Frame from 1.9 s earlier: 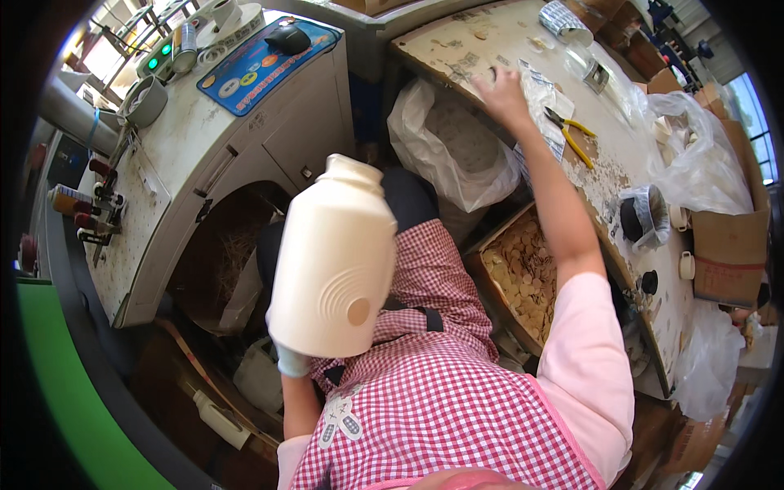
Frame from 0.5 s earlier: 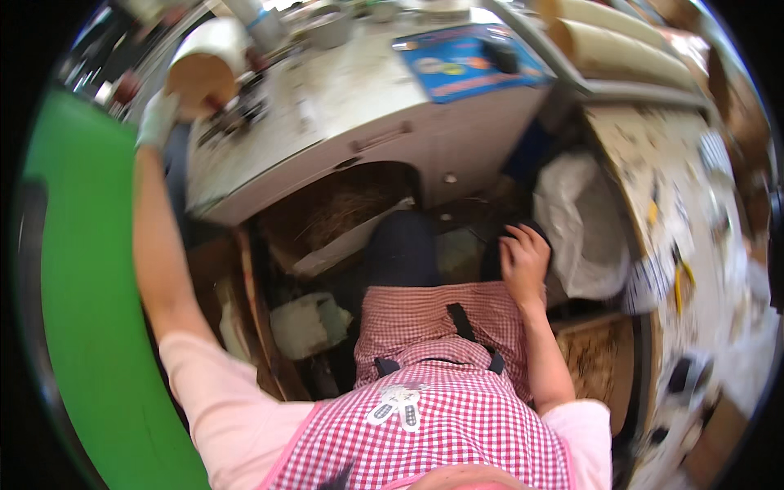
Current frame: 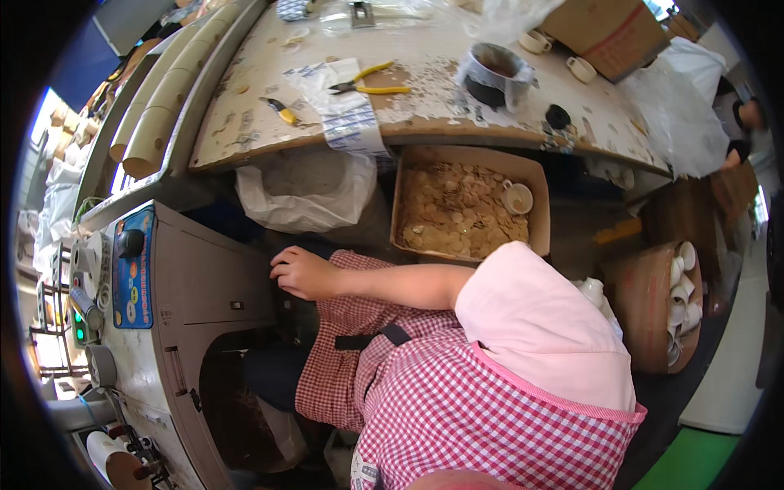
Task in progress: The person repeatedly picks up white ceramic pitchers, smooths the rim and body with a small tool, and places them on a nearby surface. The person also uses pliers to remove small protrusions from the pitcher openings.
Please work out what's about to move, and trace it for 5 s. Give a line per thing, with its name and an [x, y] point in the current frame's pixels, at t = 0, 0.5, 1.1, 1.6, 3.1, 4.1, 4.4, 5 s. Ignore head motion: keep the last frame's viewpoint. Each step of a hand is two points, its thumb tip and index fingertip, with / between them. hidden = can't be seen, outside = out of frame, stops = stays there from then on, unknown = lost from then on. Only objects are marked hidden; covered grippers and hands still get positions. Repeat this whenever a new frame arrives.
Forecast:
white pitcher with handle: hidden hidden outside [289, 486] [265, 434] [293, 431] [265, 434] [235, 434]
yellow-handled trimming knife: [282, 111] [282, 111] [282, 111] hidden [293, 396] [356, 380] [334, 405] [313, 104]
thin white plastic sprue: hidden hidden outside [230, 449] [309, 436] [361, 401] [314, 423] hidden
left hand: [147, 447]/[139, 443] outside outside outside [308, 417]/[287, 427] [344, 400]/[335, 408] [303, 412]/[288, 423] [226, 452]/[218, 459]
right hand: [286, 288]/[283, 284] [295, 296]/[289, 292] [295, 276]/[291, 275] [276, 354]/[267, 348] [306, 385]/[296, 374] [342, 392]/[365, 392] [316, 404]/[339, 411] [314, 121]/[316, 119]

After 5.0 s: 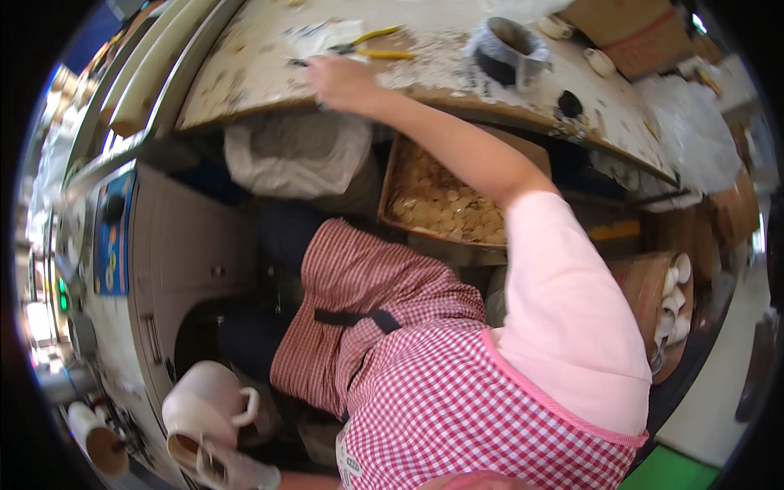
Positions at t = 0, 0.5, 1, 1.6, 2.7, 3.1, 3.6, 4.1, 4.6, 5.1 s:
white pitcher with handle: [98, 439] [98, 439] [98, 439] [98, 439] [98, 439] [98, 439] [98, 439] [100, 439] [60, 133] hidden
white pitcher with handle: [206, 410] [235, 389] [239, 383] [235, 395] [244, 384] [242, 318] [256, 349] [290, 332] [264, 312] [271, 290]
left hand: [197, 429]/[189, 436] [212, 420]/[218, 431] [250, 414]/[243, 416] [262, 402]/[197, 427] [286, 356]/[218, 353] [228, 380]/[248, 358] [261, 397]/[252, 358] [289, 372]/[279, 334] [264, 367]/[262, 329] [263, 351]/[275, 318]
right hand: [309, 82]/[312, 79] [276, 160]/[278, 162] [331, 158]/[334, 155] [303, 151]/[307, 144] [291, 367]/[278, 362] [213, 236]/[228, 243] [120, 280]/[127, 267] [97, 422]/[90, 406] [78, 107]/[80, 118] [121, 88]/[126, 90]

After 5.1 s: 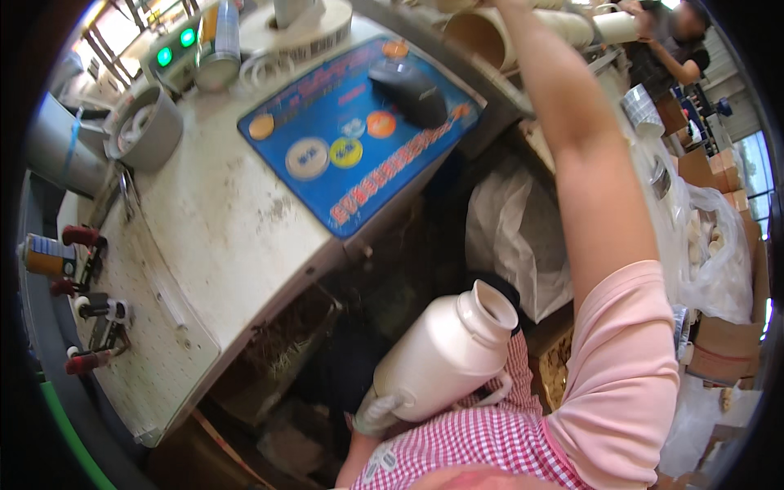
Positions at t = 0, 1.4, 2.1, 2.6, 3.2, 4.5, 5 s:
white pitcher with handle: [446, 353] [437, 377] [437, 378] [437, 378] [436, 376] [429, 367] [437, 369]
small round tan disc: hidden hidden hidden [451, 400] [455, 396] [419, 388] [424, 391]
left hand: [396, 398]/[412, 367] [405, 419]/[413, 395] [410, 414]/[418, 389] [434, 407]/[434, 381] [448, 412]/[444, 389] [417, 399]/[414, 379] [436, 399]/[423, 378]
right hand: outside [571, 336]/[567, 337] [556, 333]/[561, 321] [459, 397]/[453, 384] [459, 395]/[463, 392] [430, 390]/[460, 360] [558, 251]/[563, 247]

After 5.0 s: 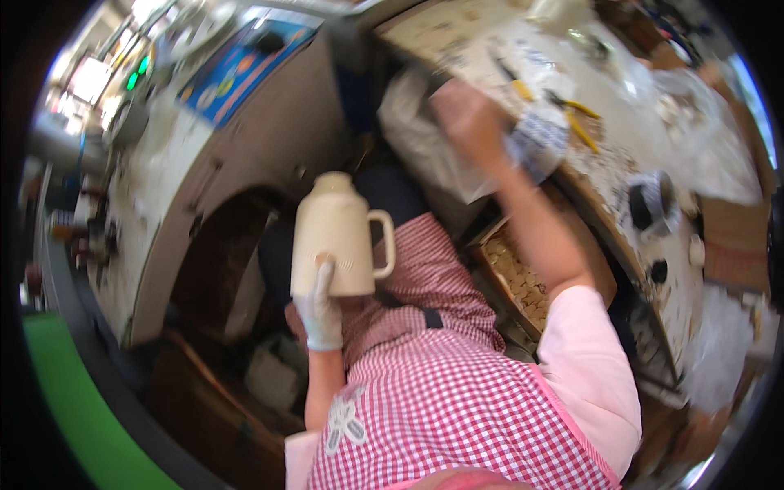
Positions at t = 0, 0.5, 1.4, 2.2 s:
white pitcher with handle: [333, 238] [329, 243] [326, 245] [335, 256]
yellow-handled trimming knife: [513, 80] [513, 51] [346, 272] [413, 222]
small round tan disc: [325, 261] [325, 260] [323, 263] [314, 288]
left hand: [336, 268]/[324, 250] [322, 270]/[318, 253] [320, 277]/[321, 258] [316, 283]/[306, 267]
right hand: [440, 112]/[447, 108] [506, 54]/[514, 53] [364, 284]/[337, 259] [379, 215]/[396, 154]

